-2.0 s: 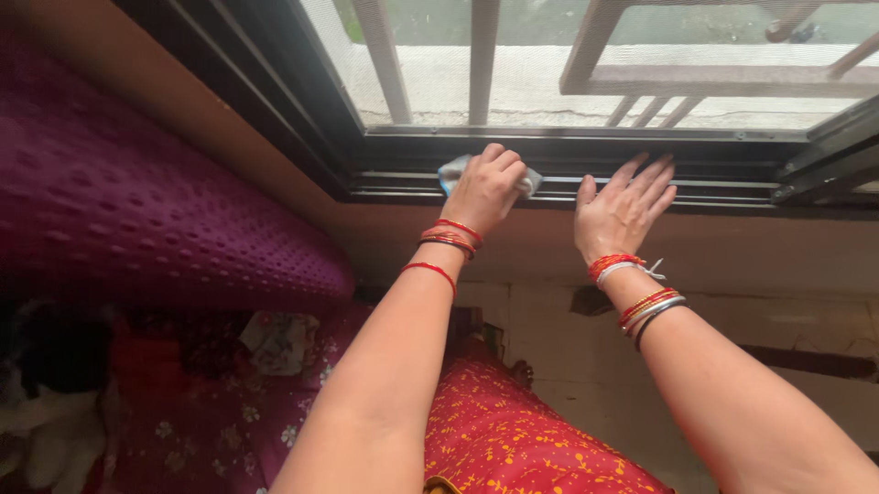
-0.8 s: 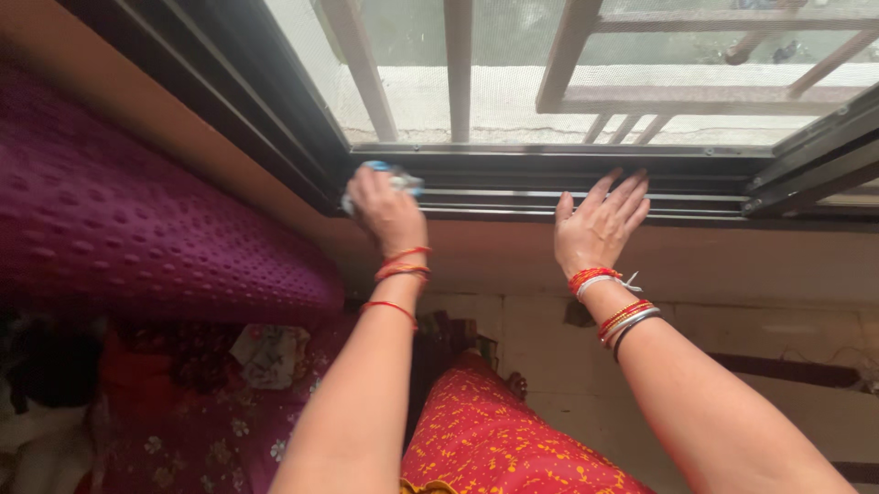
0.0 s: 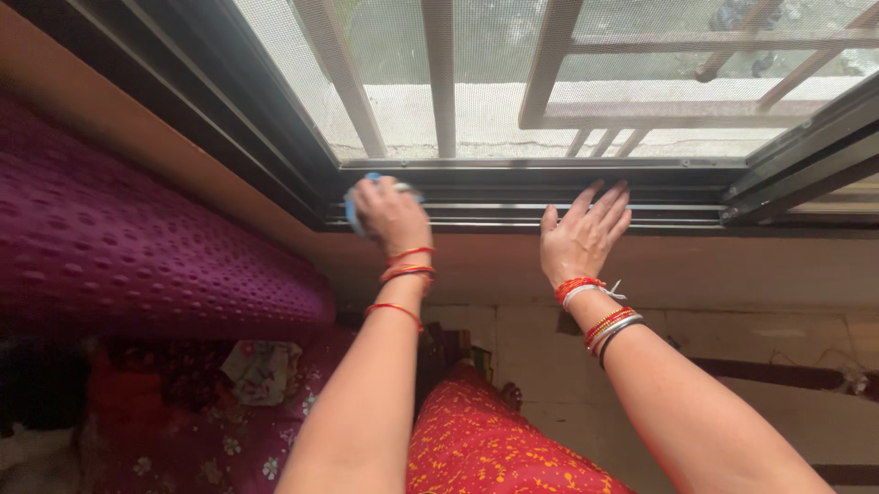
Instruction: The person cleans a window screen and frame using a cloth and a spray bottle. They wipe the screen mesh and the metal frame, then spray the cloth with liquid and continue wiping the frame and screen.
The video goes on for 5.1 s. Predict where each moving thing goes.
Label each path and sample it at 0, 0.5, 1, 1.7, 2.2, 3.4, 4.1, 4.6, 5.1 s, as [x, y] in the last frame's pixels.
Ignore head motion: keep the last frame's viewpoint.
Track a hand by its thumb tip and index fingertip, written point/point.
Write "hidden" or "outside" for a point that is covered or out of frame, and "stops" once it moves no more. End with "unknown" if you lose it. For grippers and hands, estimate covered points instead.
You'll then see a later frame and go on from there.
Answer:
white and blue cloth: [379, 200] [371, 199] [433, 196] [482, 199] [534, 195] [491, 201] [523, 198] [512, 196] [514, 196]
left hand: [402, 194]/[392, 184] [395, 195]/[380, 188] [449, 203]/[436, 190] [477, 219]/[480, 194] [533, 223]/[537, 191] [495, 213]/[503, 200] [526, 215]/[531, 201] [521, 203]/[514, 199] [494, 184]/[493, 179]
right hand: [550, 206]/[602, 181] [552, 205]/[603, 180] [550, 206]/[601, 180] [549, 205]/[600, 179] [549, 205]/[600, 177] [554, 209]/[600, 180] [554, 207]/[603, 176] [551, 205]/[574, 167] [524, 212]/[528, 190]

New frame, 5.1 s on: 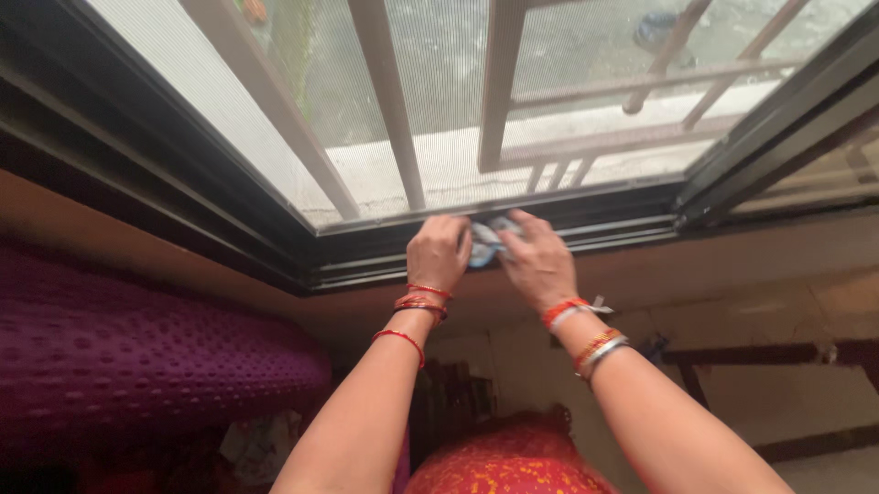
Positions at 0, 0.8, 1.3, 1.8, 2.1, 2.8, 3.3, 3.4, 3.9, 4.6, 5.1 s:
white and blue cloth: [489, 240] [543, 225] [542, 230] [557, 235] [557, 240] [628, 228] [603, 228] [645, 216] [614, 210] [665, 208] [650, 202]
left hand: [468, 231]/[466, 227] [472, 246]/[462, 252] [475, 243]/[469, 250] [496, 249]/[487, 249] [524, 256]/[519, 249] [559, 246]/[558, 247] [546, 262]/[573, 230] [544, 271]/[571, 232] [554, 275]/[574, 221] [550, 277]/[568, 226] [548, 279]/[569, 228]
right hand: [501, 254]/[501, 233] [533, 234]/[548, 227] [543, 242]/[552, 221] [557, 244]/[565, 225] [546, 252]/[543, 234] [627, 240]/[631, 220] [601, 238]/[604, 219] [642, 224]/[661, 207] [600, 216]/[648, 199] [661, 212]/[680, 223] [626, 220]/[666, 208]

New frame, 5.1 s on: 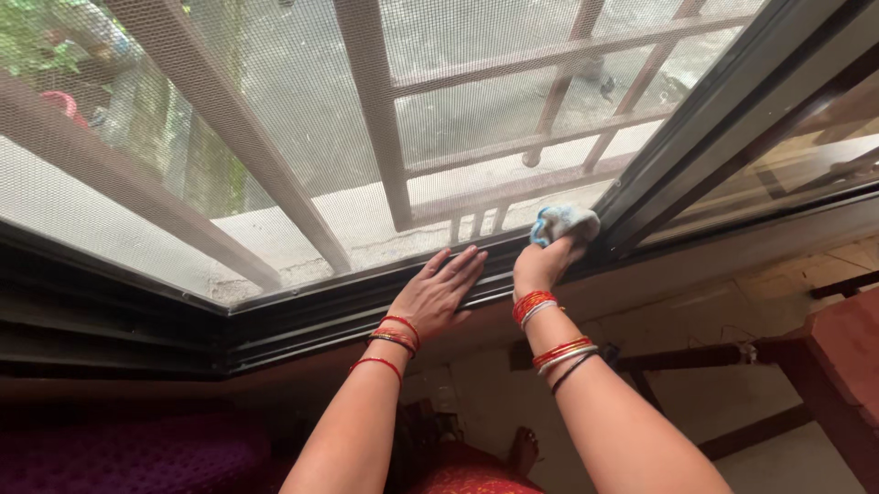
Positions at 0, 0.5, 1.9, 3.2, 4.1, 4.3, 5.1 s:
white and blue cloth: [563, 225] [560, 227] [548, 245] [527, 256] [500, 264] [547, 251] [548, 252]
right hand: [543, 244]/[578, 230] [542, 248]/[565, 232] [556, 252]/[558, 249] [543, 264]/[548, 251] [518, 259]/[521, 258] [567, 248]/[566, 245] [554, 260]/[559, 252]

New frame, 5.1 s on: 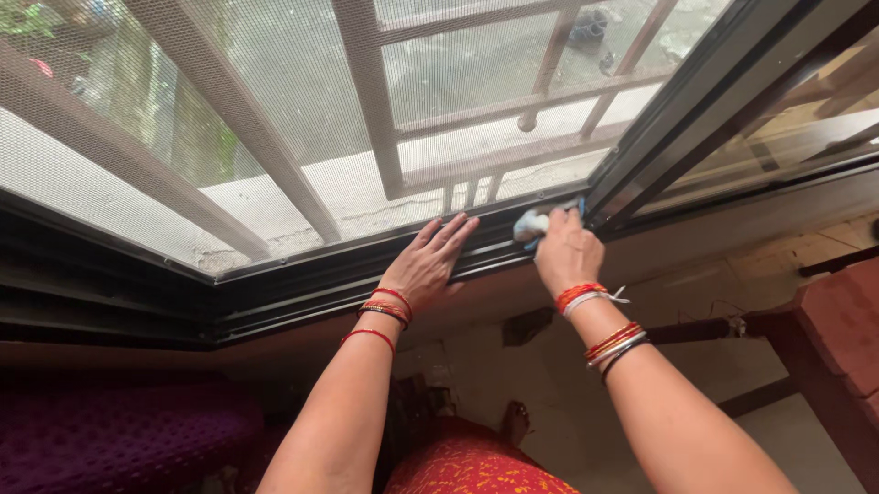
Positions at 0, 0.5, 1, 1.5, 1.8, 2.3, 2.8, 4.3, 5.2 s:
white and blue cloth: [544, 224] [506, 235] [520, 237] [533, 226] [534, 229] [510, 242] [528, 228] [512, 242] [531, 246]
left hand: [462, 286]/[461, 231] [462, 285]/[465, 243] [513, 272]/[485, 243] [503, 268]/[490, 247] [472, 256]/[467, 255] [490, 243]/[484, 249] [486, 249]/[489, 246] [494, 254]/[492, 244] [480, 261]/[476, 260]
right hand: [550, 232]/[555, 224] [515, 238]/[520, 228] [527, 232]/[528, 228] [543, 219]/[530, 216] [543, 227]/[546, 220] [514, 245]/[515, 231] [540, 222]/[534, 215] [523, 249]/[518, 229] [541, 246]/[537, 236]

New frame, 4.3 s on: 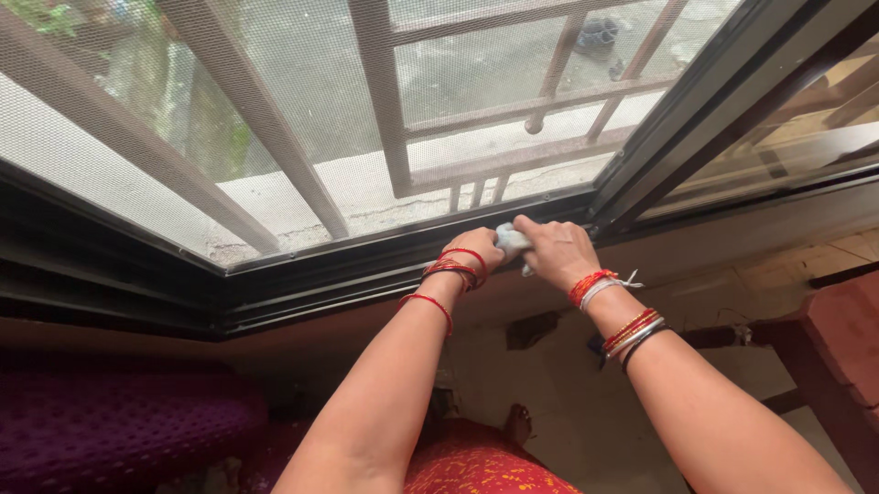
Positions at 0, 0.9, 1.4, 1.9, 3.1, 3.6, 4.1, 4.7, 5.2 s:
white and blue cloth: [515, 242] [534, 246] [493, 238] [543, 235] [544, 235] [548, 229] [553, 231] [560, 219] [591, 188]
left hand: [497, 254]/[496, 244] [483, 261]/[480, 260] [464, 255]/[476, 221] [477, 265]/[480, 235] [492, 283]/[499, 228] [494, 286]/[486, 216] [496, 288]/[490, 220] [493, 289]/[491, 226] [490, 288]/[490, 229]
right hand: [526, 248]/[521, 229] [545, 246]/[540, 236] [481, 269]/[484, 245] [528, 243]/[540, 237] [533, 241]/[540, 233] [533, 246]/[542, 226] [550, 239]/[563, 214] [564, 233]/[543, 222] [579, 216]/[590, 181]

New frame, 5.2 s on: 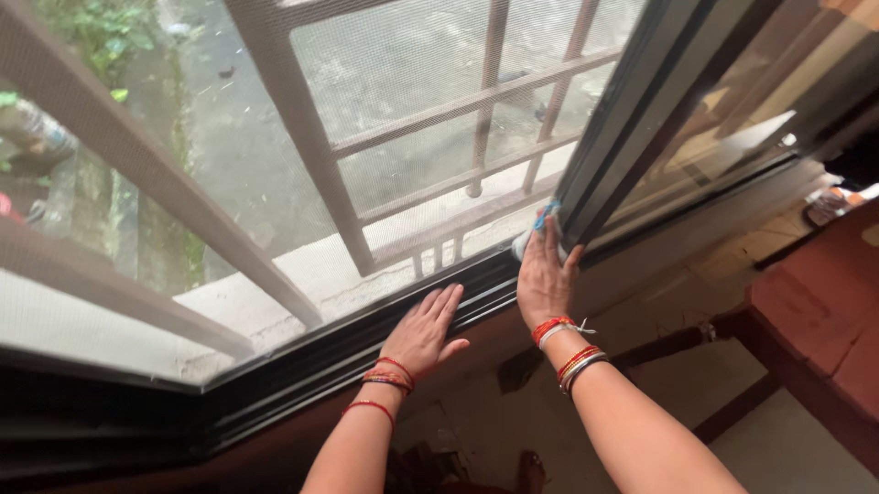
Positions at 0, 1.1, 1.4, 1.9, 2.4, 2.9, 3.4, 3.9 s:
white and blue cloth: [540, 231] [575, 159] [569, 171] [604, 96] [641, 20] outside outside outside
left hand: [468, 343]/[456, 286] [465, 337]/[454, 281] [470, 261]/[490, 222] [560, 149]/[572, 113] [626, 74]/[615, 6] [669, 33]/outside outside outside
right hand: [535, 257]/[538, 224] [553, 196]/[575, 153] [544, 195]/[570, 150] [596, 138]/[614, 98] [661, 34]/outside [656, 45]/outside [709, 30]/outside [641, 58]/outside

